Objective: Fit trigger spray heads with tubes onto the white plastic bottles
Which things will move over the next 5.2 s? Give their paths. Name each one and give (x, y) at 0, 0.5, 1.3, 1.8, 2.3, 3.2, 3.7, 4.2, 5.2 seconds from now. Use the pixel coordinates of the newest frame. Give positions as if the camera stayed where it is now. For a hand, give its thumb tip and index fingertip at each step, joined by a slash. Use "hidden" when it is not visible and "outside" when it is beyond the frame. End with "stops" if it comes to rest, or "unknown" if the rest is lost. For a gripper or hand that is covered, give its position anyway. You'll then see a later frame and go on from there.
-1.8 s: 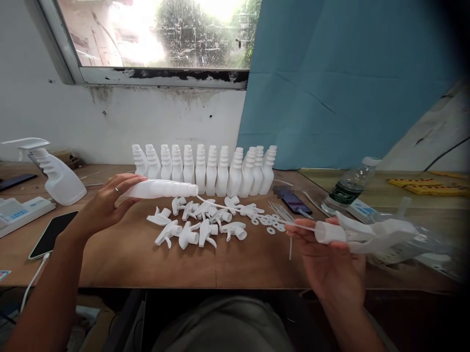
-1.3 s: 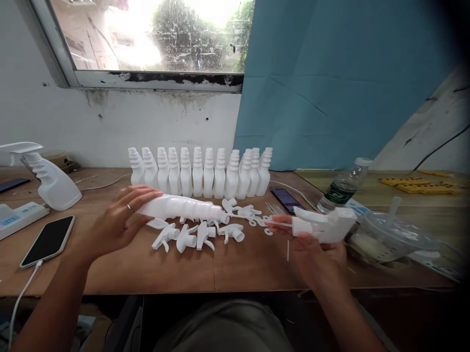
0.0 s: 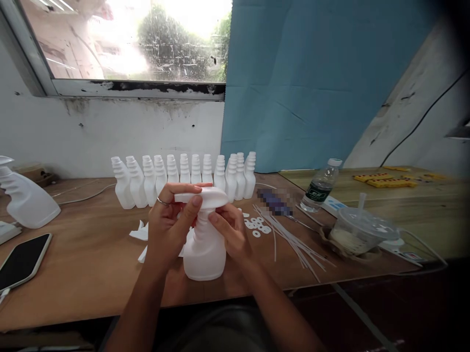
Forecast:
white plastic bottle: (204, 250) (203, 251) (193, 265) (189, 268) (195, 265) (64, 175) (48, 195) (48, 201) (48, 201)
white trigger spray head with tube: hidden hidden hidden (180, 210) hidden outside (5, 163) (9, 164) (9, 164)
white trigger spray head: (193, 243) (193, 243) (193, 243) (193, 243) (193, 243) (193, 243) (193, 243) (193, 243) (205, 259)
left hand: (203, 196)/(197, 193) (196, 196)/(192, 195) (193, 199)/(191, 195) (194, 200)/(193, 195) (173, 219)/(176, 202) (76, 194)/(49, 183) (64, 202)/(42, 210) (127, 208)/(123, 202) (195, 272)/(200, 269)
right hand: (207, 214)/(202, 207) (202, 217)/(202, 200) (202, 216)/(198, 200) (199, 218)/(195, 197) (188, 227)/(191, 219) (232, 226)/(233, 216) (246, 228)/(246, 226) (248, 233)/(242, 226) (232, 247)/(223, 244)

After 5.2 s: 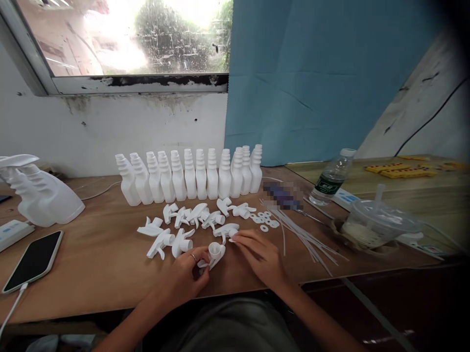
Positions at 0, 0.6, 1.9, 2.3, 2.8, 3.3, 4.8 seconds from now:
white trigger spray head: (214, 255) (214, 263) (215, 258) (215, 258) (214, 261) (213, 261) (284, 233)
thin plastic dip tube: hidden hidden hidden (260, 175) (221, 209) (213, 209) (239, 219)
small white ring gasket: (231, 240) (217, 254) hidden hidden hidden hidden hidden
left hand: (204, 268)/(208, 265) (211, 273)/(217, 256) (211, 267)/(212, 245) (212, 268)/(214, 247) (213, 270)/(214, 248) (213, 269)/(212, 257) unknown
right hand: (240, 243)/(232, 241) (222, 267)/(217, 259) unknown

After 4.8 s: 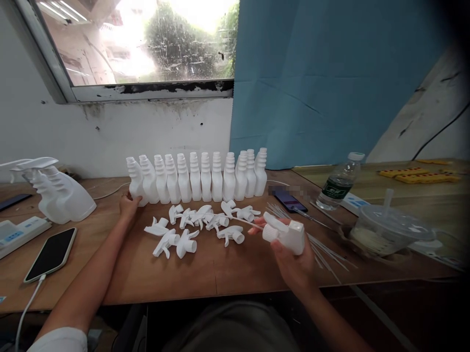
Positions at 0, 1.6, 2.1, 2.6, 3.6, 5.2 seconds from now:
white plastic bottle: hidden (221, 241) (217, 245) (219, 244) (216, 247) (220, 251)
white trigger spray head: (285, 235) (226, 186) (216, 194) (216, 192) (214, 196) (219, 198)
right hand: (274, 238)/(277, 223) (218, 199)/(216, 197) (218, 207)/(210, 202) (210, 215)/(217, 199) (215, 211)/(211, 201) (208, 222)/(205, 209)

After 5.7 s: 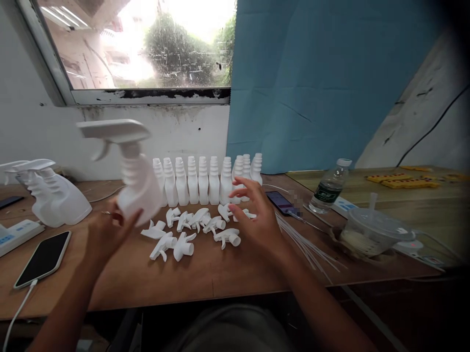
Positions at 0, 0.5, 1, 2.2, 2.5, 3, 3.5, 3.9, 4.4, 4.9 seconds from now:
white plastic bottle: (140, 191) (80, 199) stops
white trigger spray head: (117, 135) (52, 166) stops
white trigger spray head: (182, 247) (182, 247) (182, 247) (223, 248) (227, 259) (220, 261) (222, 261) (221, 260) (220, 259) (226, 260)
small white ring gasket: hidden hidden hidden (259, 239) (257, 240) (220, 256) hidden hidden hidden hidden
left hand: (141, 213)/(127, 204) (101, 199)/(72, 214) (101, 199)/(81, 203) (214, 253)/(215, 242) (220, 268)/(222, 251) (220, 270)/(221, 247) (221, 269)/(224, 265) (219, 270)/(222, 264) (218, 268)/(225, 262) (217, 268)/(224, 257)
right hand: (232, 205)/(233, 183) (262, 222)/(254, 217) (263, 222)/(256, 218) (263, 239)/(260, 241) (261, 239)/(259, 244) (229, 258)/(222, 256) (227, 268)/(219, 258) (227, 268)/(219, 259) (227, 265)/(220, 261) (260, 236)/(257, 238)

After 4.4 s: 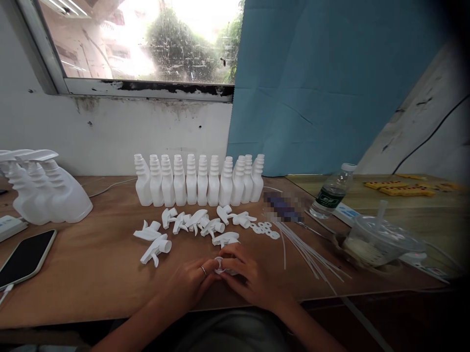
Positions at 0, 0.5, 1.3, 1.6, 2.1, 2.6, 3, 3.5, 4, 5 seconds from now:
white trigger spray head: (220, 266) (226, 267) (226, 267) (226, 266) (222, 268) (221, 268) (221, 269) (219, 268) (219, 271) (271, 220)
thin plastic dip tube: hidden hidden (295, 229) (261, 206) (239, 209) (232, 211) (230, 211) (227, 214) (223, 217) (211, 199)
left hand: (217, 275)/(224, 269) (216, 276)/(223, 263) (217, 277)/(222, 265) (217, 278)/(222, 257) (221, 278)/(224, 269) (220, 278)/(224, 268) (221, 279)/(223, 270) (221, 278)/(223, 270) (222, 278)/(223, 270) (140, 178)/(136, 173)
right hand: (227, 274)/(219, 269) (263, 242)/(259, 244) (295, 228)/(295, 231) (262, 221)/(263, 217) (236, 224)/(239, 245) (231, 228)/(237, 248) (229, 229)/(235, 249) (225, 227)/(228, 247) (218, 232)/(223, 247) (275, 222)/(271, 216)

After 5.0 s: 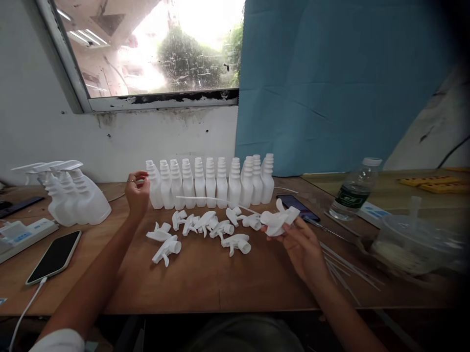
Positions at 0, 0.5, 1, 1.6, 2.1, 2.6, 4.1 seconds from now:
white plastic bottle: (155, 186) (152, 187) (159, 190) (188, 200) (217, 238) (208, 245) (204, 249)
white trigger spray head: (279, 220) (289, 225) (305, 230) (285, 213) (226, 184) (203, 187) (202, 191)
thin plastic dip tube: (217, 200) (229, 211) (231, 200) (241, 203) hidden hidden hidden
left hand: (151, 182)/(147, 177) (154, 199)/(150, 191) (146, 197)/(149, 185) (167, 210)/(175, 194) (205, 257)/(211, 231) (183, 191)/(183, 171) (201, 187)/(200, 186)
right hand: (283, 222)/(279, 217) (289, 232)/(291, 226) (299, 236)/(308, 229) (286, 222)/(286, 212) (232, 178)/(236, 192) (210, 182)/(208, 189) (200, 207)/(205, 188)

